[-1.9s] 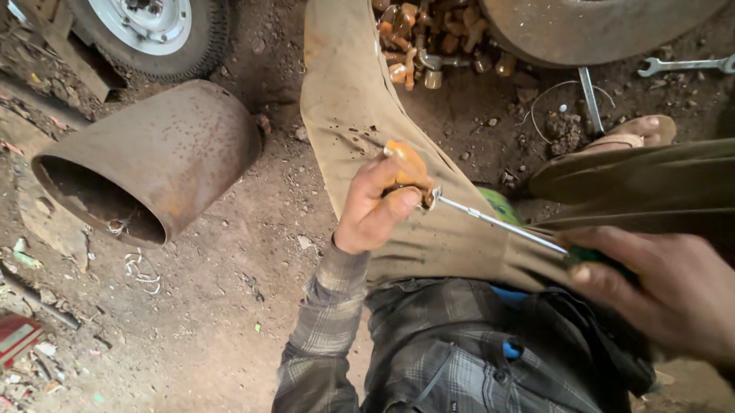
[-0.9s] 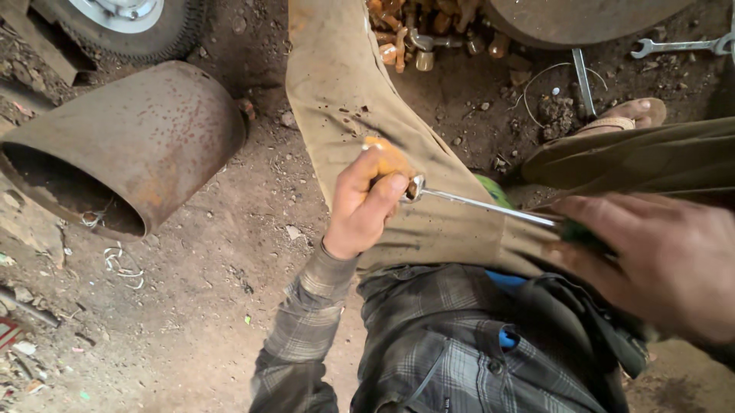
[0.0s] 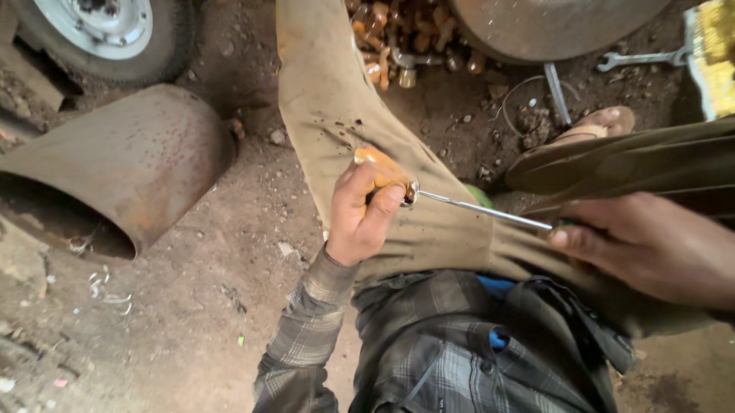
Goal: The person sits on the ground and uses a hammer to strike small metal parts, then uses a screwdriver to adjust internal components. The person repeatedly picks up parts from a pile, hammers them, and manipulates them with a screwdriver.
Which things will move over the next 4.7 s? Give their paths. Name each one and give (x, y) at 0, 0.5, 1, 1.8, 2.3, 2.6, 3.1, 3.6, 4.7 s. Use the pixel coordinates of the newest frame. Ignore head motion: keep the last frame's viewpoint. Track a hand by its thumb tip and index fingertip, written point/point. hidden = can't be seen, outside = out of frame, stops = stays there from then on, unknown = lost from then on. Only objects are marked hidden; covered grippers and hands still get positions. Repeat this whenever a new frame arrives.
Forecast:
green-handled screwdriver: (534, 224) (573, 165) (684, 53) (618, 37) (617, 54) (612, 82) (632, 33) (632, 21) (627, 65)
rusty orange tap body: (382, 171) (405, 117) outside (424, 35) (429, 36) stops
small chrome tap handle: (411, 193) (429, 137) (488, 21) (452, 51) stops
left hand: (397, 188)/(398, 184) (416, 123)/(420, 132) (468, 2)/(475, 9) (432, 36)/(438, 42) (437, 38)/(441, 44) stops
right hand: (558, 241)/(577, 243) (604, 183)/(621, 163) outside (678, 85)/(708, 25) (678, 101)/(687, 61) (671, 126)/(681, 131) (692, 83)/(699, 37) (708, 37)/outside (700, 94)/(692, 54)

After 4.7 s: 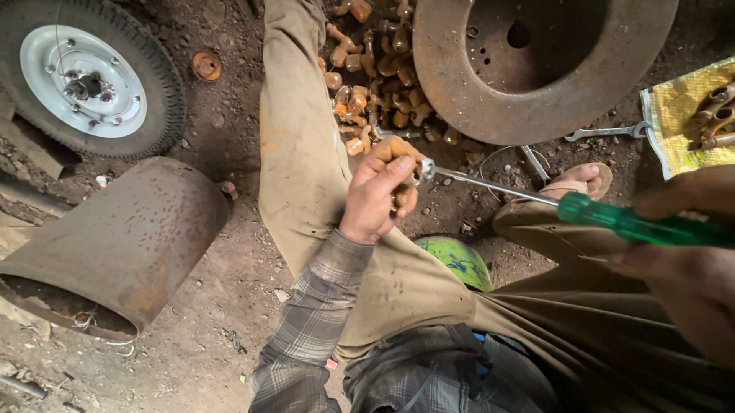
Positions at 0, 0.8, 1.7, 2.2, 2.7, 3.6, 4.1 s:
green-handled screwdriver: (566, 206) (576, 211) (512, 228) (511, 230) (517, 219) (519, 217) (498, 219)
rusty orange tap body: (401, 155) (405, 155) (428, 180) (430, 185) (421, 182) (405, 176) (426, 186)
small chrome tap handle: (425, 170) (429, 173) (455, 204) (453, 215) (447, 209) (427, 202) hidden
left hand: (407, 157)/(415, 163) (413, 159)/(419, 164) (438, 196)/(445, 191) (437, 207)/(446, 203) (428, 203)/(435, 199) (398, 191)/(413, 192) (432, 204)/(448, 192)
right hand: (623, 244)/(616, 208) (655, 241)/(670, 234) (470, 227)/(478, 201) (477, 227)/(478, 210) (475, 218)/(477, 203) (467, 239)/(465, 220) (449, 231)/(467, 195)

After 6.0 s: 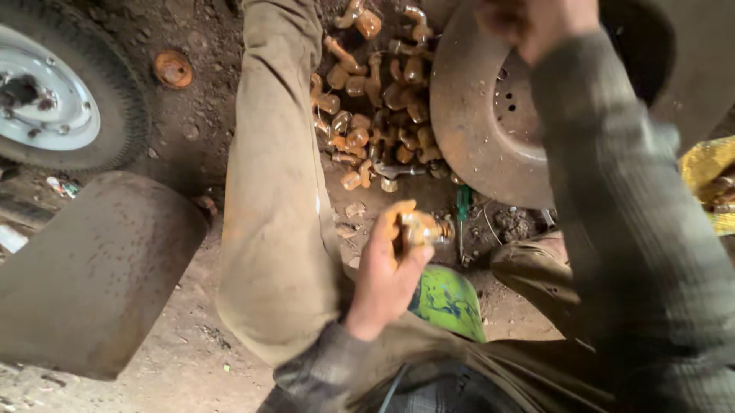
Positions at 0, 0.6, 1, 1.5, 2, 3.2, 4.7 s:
rusty orange tap body: (420, 228) (422, 137) (440, 135) (436, 132) (437, 134) (432, 133) (474, 238)
small chrome tap handle: (444, 233) (443, 138) (459, 141) (459, 138) (462, 135) (476, 138) outside
steel-handled hammer: hidden (538, 171) (520, 164) (527, 154) (522, 151) (563, 169) (562, 200)
brass valve cartridge: hidden hidden hidden hidden hidden (457, 131) (488, 261)
left hand: (426, 249)/(414, 207) (433, 148)/(424, 137) (442, 154)/(434, 145) (446, 150)/(433, 136) (445, 151)/(433, 141) (440, 147)/(435, 135) (489, 262)/(486, 231)
right hand: (516, 0)/outside (536, 214)/(554, 185) (521, 189)/(535, 167) (536, 191)/(547, 166) (529, 188)/(540, 165) (559, 187)/(572, 173) outside

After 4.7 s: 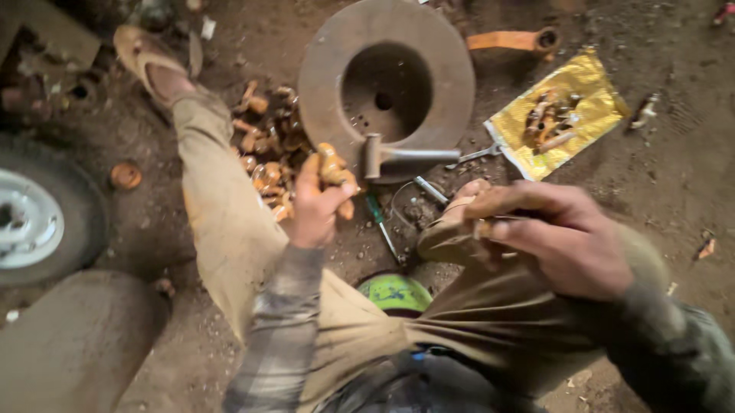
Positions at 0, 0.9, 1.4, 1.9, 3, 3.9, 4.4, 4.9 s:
rusty orange tap body: (333, 171) (387, 159) (399, 148) (374, 148) (339, 144) (298, 249) (288, 295) (323, 216)
small chrome tap handle: (483, 229) (546, 151) hidden hidden hidden hidden hidden hidden
silver open-ended wrench: (477, 155) (477, 155) (477, 155) (477, 155) hidden (383, 241) (354, 292) (361, 238)
brass valve cartridge: (351, 186) (392, 166) (414, 155) (391, 151) (357, 148) (329, 242) (319, 288) hidden
left hand: (349, 184)/(341, 166) (388, 169)/(387, 150) (398, 155)/(405, 145) (376, 155)/(383, 148) (345, 146)/(350, 145) (291, 267)/(309, 232) (264, 320)/(311, 271) (295, 210)/(326, 215)
right hand: (501, 229)/(478, 212) (554, 138)/(551, 132) (421, 161)/(415, 148) (430, 150)/(432, 148) (481, 172)/(480, 164) (384, 280)/(376, 258) (349, 335)/(345, 308) (357, 262)/(377, 262)

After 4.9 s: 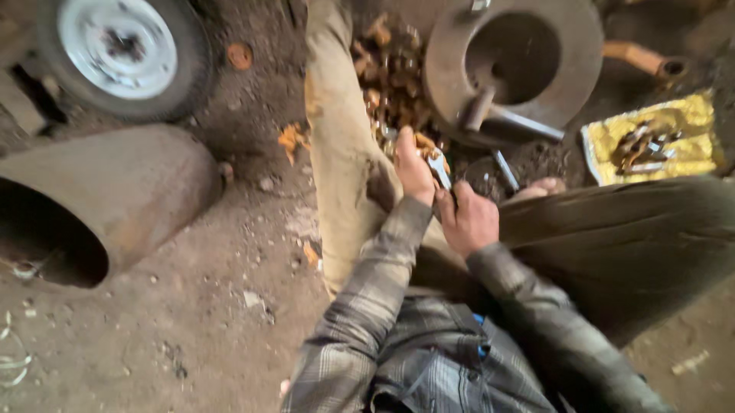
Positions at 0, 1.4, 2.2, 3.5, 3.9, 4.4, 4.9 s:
rusty orange tap body: (423, 145) (453, 180) (465, 186) hidden (604, 238) hidden hidden
silver open-ended wrench: (444, 180) (479, 201) (526, 179) hidden (639, 219) (635, 214) (695, 139)
brass valve cartridge: hidden hidden (475, 204) (457, 186) (460, 190) (462, 193) (636, 148)
left hand: (402, 129)/(425, 145) (461, 178)/(467, 190) (475, 181)/(466, 188) (465, 193)/(460, 184) (470, 185)/(463, 175) (467, 184)/(465, 189) (635, 151)/(641, 139)
right hand: (442, 194)/(457, 202) (467, 219)/(484, 201) (489, 211)/(488, 198) unknown

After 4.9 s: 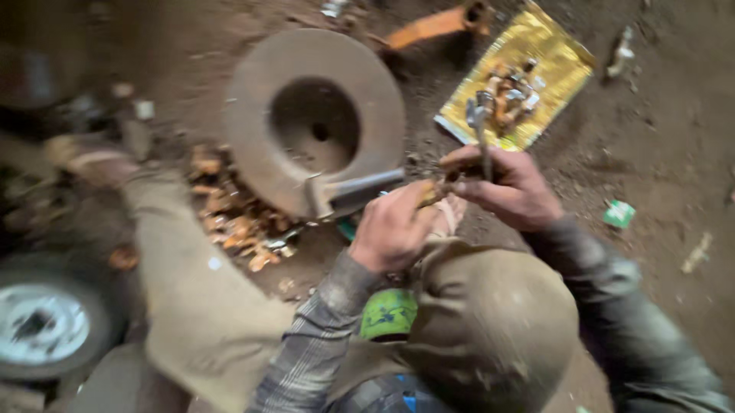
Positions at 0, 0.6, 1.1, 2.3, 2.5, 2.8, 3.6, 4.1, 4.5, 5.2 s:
silver open-ended wrench: (483, 149) (408, 301) outside (285, 359) (267, 341) (272, 293) (239, 333) (251, 309) (235, 325) (385, 263)
brass valve cartridge: (436, 190) (338, 384) outside outside (243, 412) (245, 356) (218, 377) (238, 359) (228, 365) outside
left hand: (428, 210)/(431, 187) outside outside outside outside (239, 383)/(204, 379) outside/(206, 368) (191, 392)/(247, 346) (197, 395)/(233, 332) outside
right hand: (467, 188)/(460, 174) (376, 338)/(358, 324) outside outside/(250, 397) (277, 388)/(261, 370) (281, 348)/(262, 321) (263, 370)/(235, 345) (261, 359)/(251, 339) (249, 367)/(234, 356) (376, 267)/(378, 257)

